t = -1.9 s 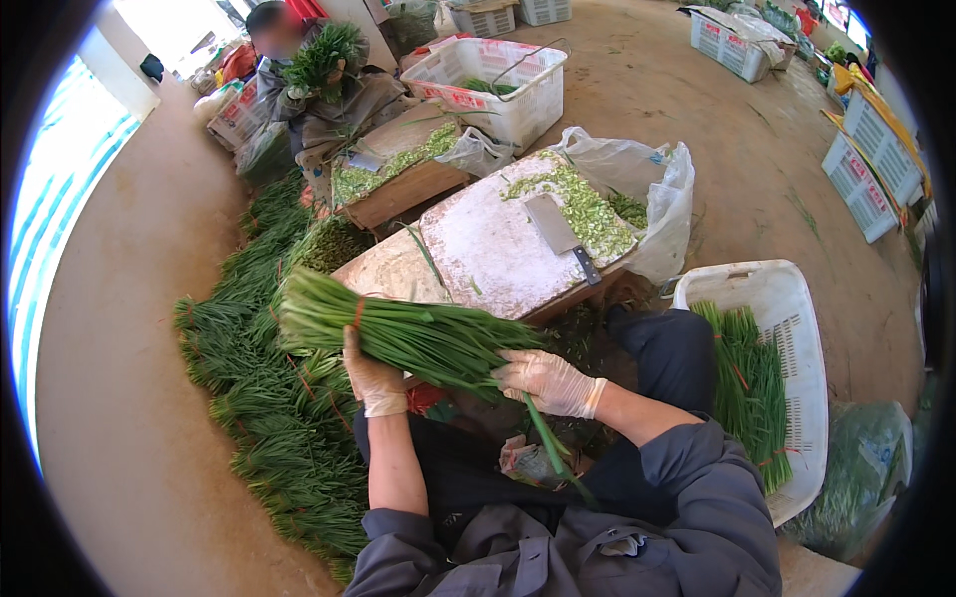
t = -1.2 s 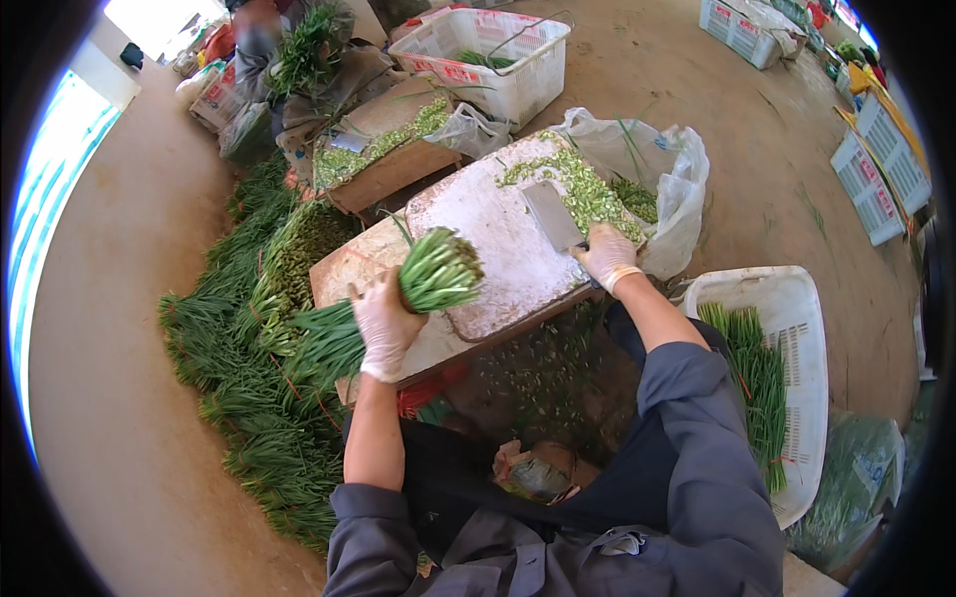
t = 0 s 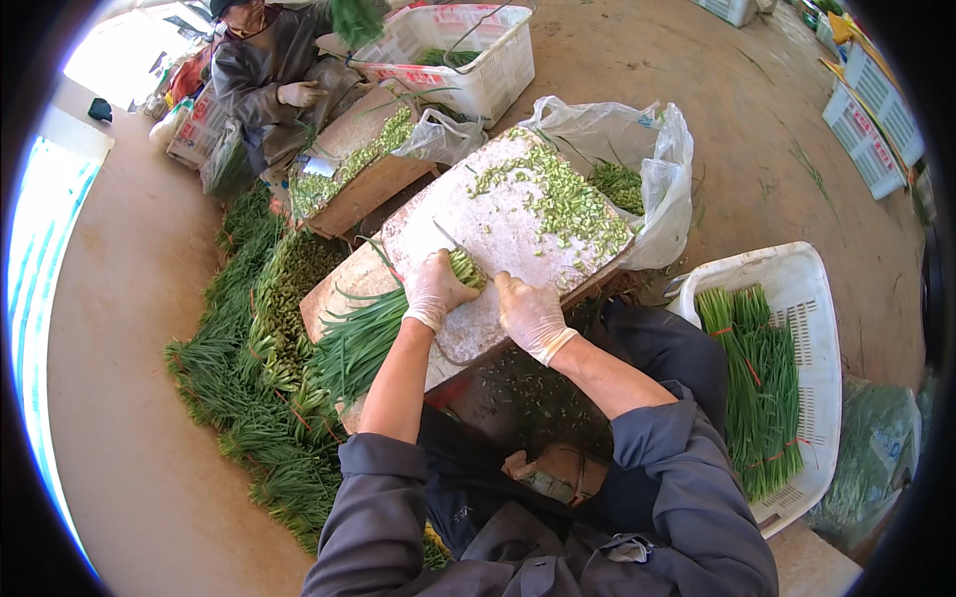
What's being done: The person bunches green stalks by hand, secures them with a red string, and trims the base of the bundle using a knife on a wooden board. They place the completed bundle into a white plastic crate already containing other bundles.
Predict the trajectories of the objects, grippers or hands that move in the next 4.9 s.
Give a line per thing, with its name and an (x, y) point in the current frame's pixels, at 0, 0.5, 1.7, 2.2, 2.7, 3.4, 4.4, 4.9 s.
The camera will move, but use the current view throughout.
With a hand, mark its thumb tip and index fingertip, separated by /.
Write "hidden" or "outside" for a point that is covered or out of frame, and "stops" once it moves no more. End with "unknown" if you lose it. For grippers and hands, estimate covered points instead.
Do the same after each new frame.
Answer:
bundle of green stalks tied with red string: (396, 316) (395, 317) (393, 317) (392, 316) (457, 332) (474, 369) (534, 352) (532, 357)
cleaver with dark handle: (469, 257) (470, 261) (494, 240) (535, 232) (549, 260) stops
left hand: (480, 292)/(447, 266) (478, 293)/(450, 263) (478, 296)/(455, 267) (430, 332)/(415, 282) (456, 362)/(476, 325) (479, 374)/(491, 363) (511, 378)/(517, 354) (517, 383)/(516, 354)
right hand: (507, 296)/(506, 286) (504, 303)/(505, 297) (526, 256)/(531, 253) (543, 244)/(550, 236) (502, 344)/(486, 355) (491, 437)/(496, 410) (551, 348)/(554, 331) (553, 345)/(562, 322)

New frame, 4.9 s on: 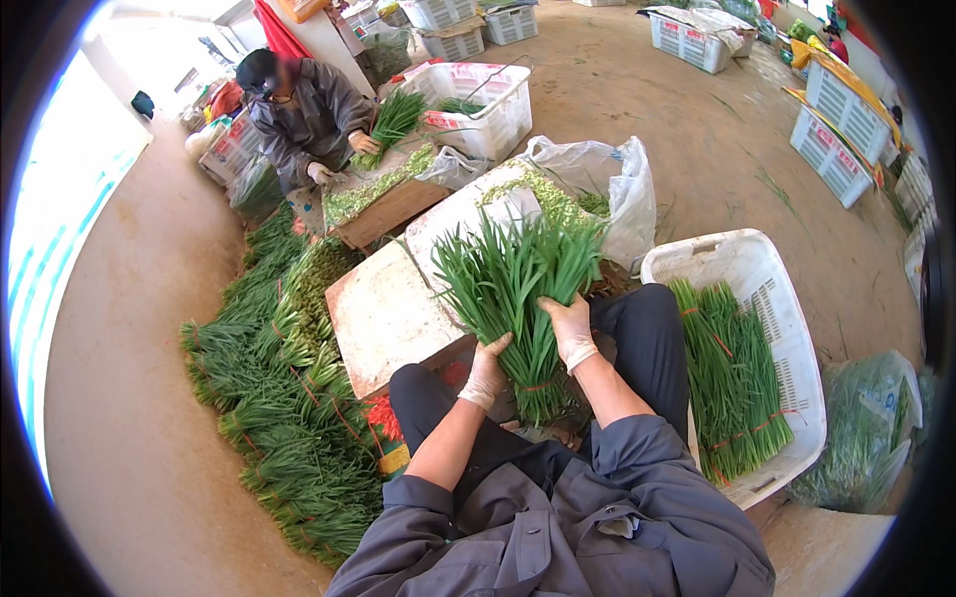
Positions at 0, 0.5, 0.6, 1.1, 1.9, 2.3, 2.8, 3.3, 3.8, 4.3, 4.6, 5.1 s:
bundle of green stalks tied with red string: (524, 313) (526, 315) (520, 319) (527, 321) (482, 309) (508, 306) (495, 314) (513, 320) (512, 312) (437, 334) (463, 356) (666, 227)
left hand: (512, 334)/(511, 318) (516, 337)/(515, 318) (519, 342)/(516, 321) (505, 331)/(509, 319) (447, 308)/(471, 298) (455, 327)/(473, 339) (494, 325)/(487, 307) (500, 326)/(503, 315) (512, 336)/(502, 317) (407, 324)/(437, 315) (419, 329)/(454, 322) (441, 313)/(468, 321)
right hand: (540, 300)/(547, 286) (528, 298)/(552, 268) (524, 299)/(552, 269) (556, 278)/(563, 270) (503, 370)/(528, 310) (524, 322)/(495, 332) (500, 336)/(501, 309) (532, 305)/(532, 292) (533, 284)/(548, 246) (526, 329)/(525, 269) (494, 374)/(473, 339) (670, 252)/(686, 208)

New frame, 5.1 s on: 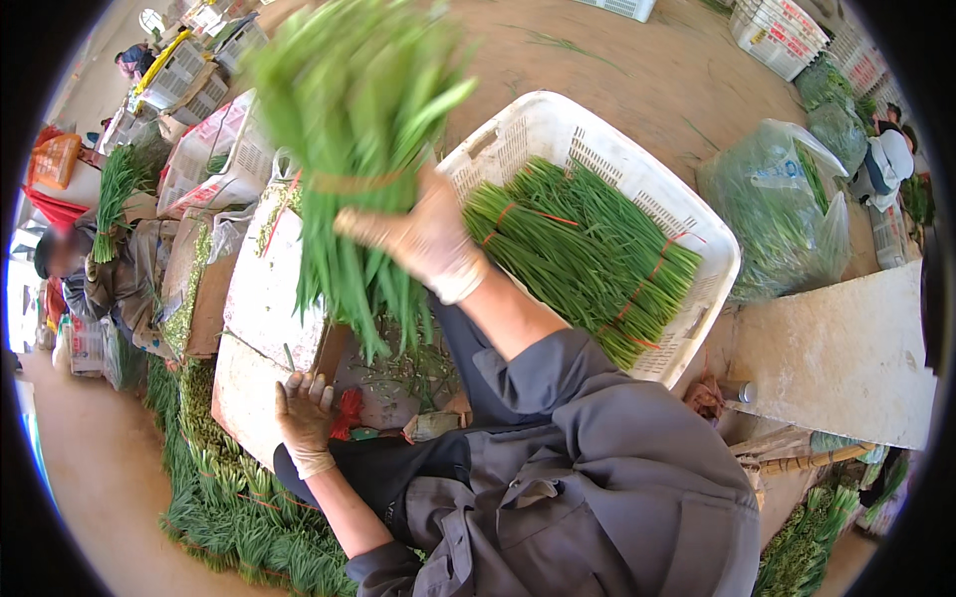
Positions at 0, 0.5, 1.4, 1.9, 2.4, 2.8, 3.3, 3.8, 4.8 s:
bundle of green stalks tied with red string: (358, 187) (628, 152) (557, 241) (558, 243) (548, 239) (552, 237) (568, 244) stops
left hand: (274, 385)/(296, 376) (232, 428)/(245, 415) (234, 420)/(246, 407) (239, 414)/(252, 402) (242, 423)/(255, 411) (248, 422)/(257, 412) (264, 416)/(273, 408) stops
right hand: (345, 227)/(359, 154) (612, 119)/(628, 104) (536, 222)/(549, 211) (546, 220)/(559, 197) (519, 198)/(533, 188) (524, 192)/(530, 186) (593, 246)/(593, 224) (591, 298)/(595, 295) (634, 240)/(635, 240)

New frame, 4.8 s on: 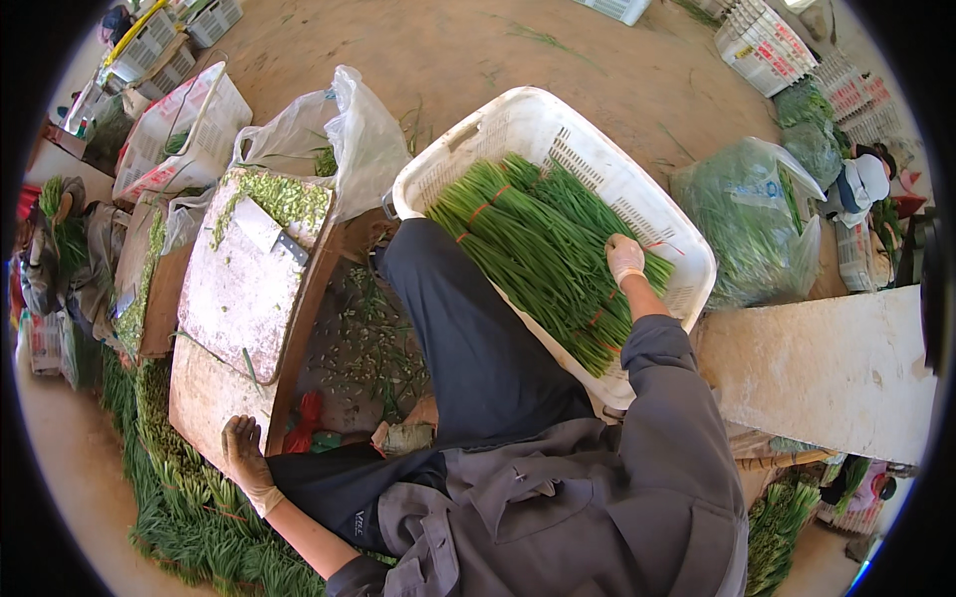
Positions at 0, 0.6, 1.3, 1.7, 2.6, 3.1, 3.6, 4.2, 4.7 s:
left hand: (228, 429)/(235, 417) (230, 424)/(237, 412) (235, 434)/(241, 425) (286, 537)/(287, 528) (435, 581)/(435, 566) (426, 581)/(428, 567) (432, 591)/(430, 578) (436, 596)/(433, 583) (442, 594)/(439, 581)
right hand: (609, 245)/(610, 245) (610, 243)/(610, 248) (455, 222)/(456, 221) (368, 209)/(351, 186) (408, 168)/(413, 165) (420, 143)/(430, 143) (375, 301)/(370, 291) (383, 329)/(382, 313) (383, 366)/(382, 346)

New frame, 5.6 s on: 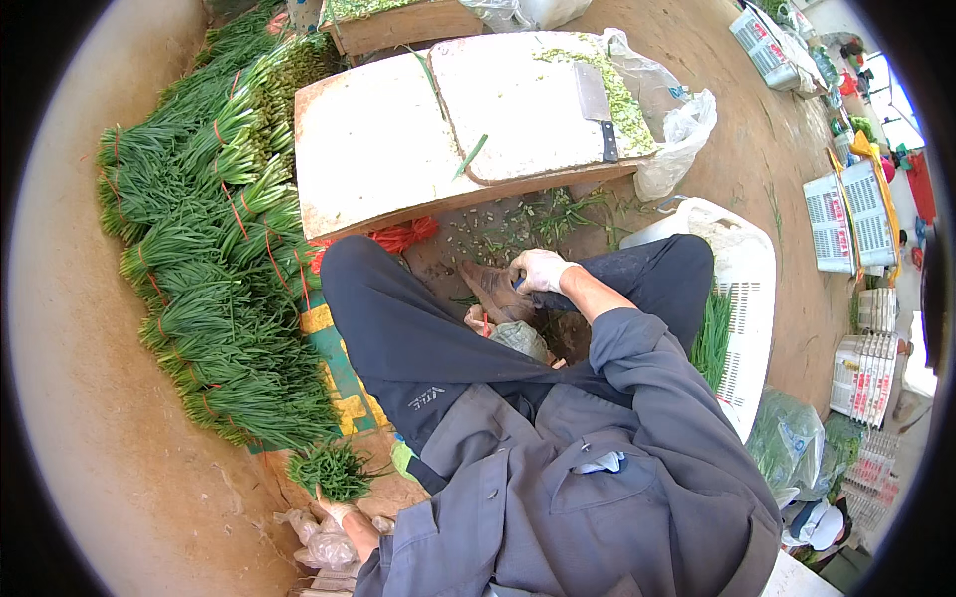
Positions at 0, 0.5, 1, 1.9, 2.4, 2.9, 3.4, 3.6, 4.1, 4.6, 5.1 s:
cleaver with dark handle: (596, 103) (596, 103) (596, 103) (596, 103) (596, 103) (596, 103) (592, 101) (585, 104) (580, 106) (563, 90) (553, 97)
bundle of green stalks tied with red string: (329, 473) (331, 468) (323, 480) (228, 381) (620, 150) (576, 105) (478, 54) (471, 84) (480, 87) (464, 96) (468, 95)
left hand: (314, 482)/(322, 466) (310, 479)/(318, 463) (304, 489)/(311, 473) (238, 416)/(218, 390) (475, 252)/(459, 187) (564, 176)/(513, 114) (455, 112)/(434, 37) (461, 125)/(463, 74) (506, 154)/(512, 74) (518, 130)/(505, 89) (515, 125)/(502, 91)
right hand: (523, 292)/(516, 278) (517, 295)/(514, 290) (525, 279)/(525, 275) (475, 204)/(460, 187) (589, 164)/(576, 115) (512, 199)/(542, 137) (590, 138)/(607, 131) (590, 136)/(601, 132) (581, 136)/(593, 134) (564, 145)/(573, 141) (551, 151)/(555, 150)

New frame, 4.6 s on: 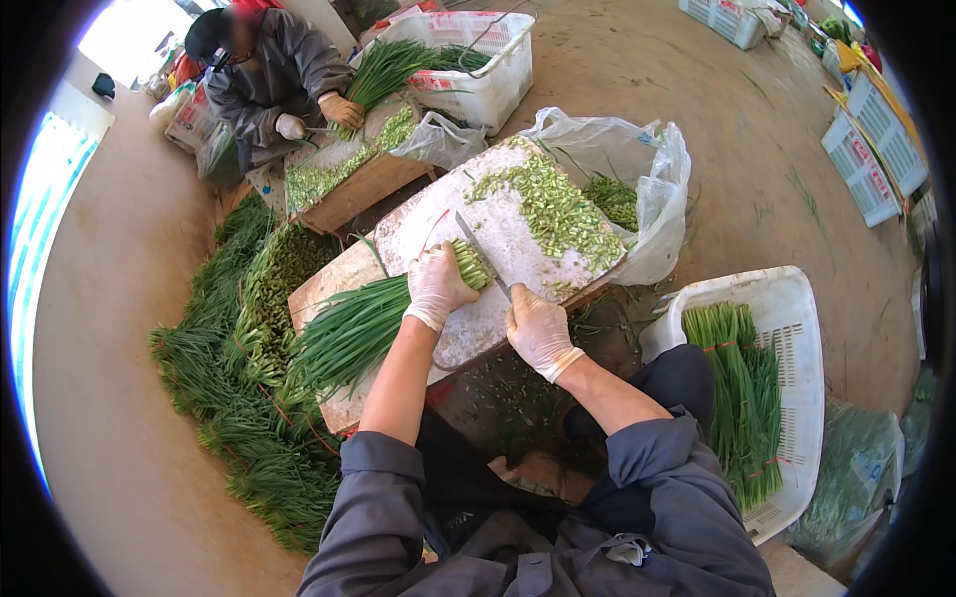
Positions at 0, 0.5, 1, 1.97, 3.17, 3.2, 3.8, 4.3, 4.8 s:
cleaver with dark handle: (482, 257) (480, 264) (466, 241) (522, 226) (500, 254) (500, 254) hidden hidden hidden
bundle of green stalks tied with red string: (388, 313) (390, 312) (387, 310) (392, 318) (412, 333) (417, 333) (435, 323) (466, 319) (470, 325)
left hand: (474, 295)/(448, 255) (470, 290)/(446, 258) (472, 281)/(456, 261) (466, 335)/(442, 265) (426, 346)/(442, 341) (427, 344)/(443, 339) (445, 355)/(457, 323) (452, 353)/(467, 326) (466, 349)/(475, 323)
right hand: (511, 307)/(519, 300) (505, 313)/(510, 309) (494, 284)/(495, 284) (537, 248)/(549, 240) (458, 396)/(464, 358) (464, 398)/(474, 360) (456, 404)/(485, 332) (490, 316)/(503, 279) (484, 311)/(498, 261)

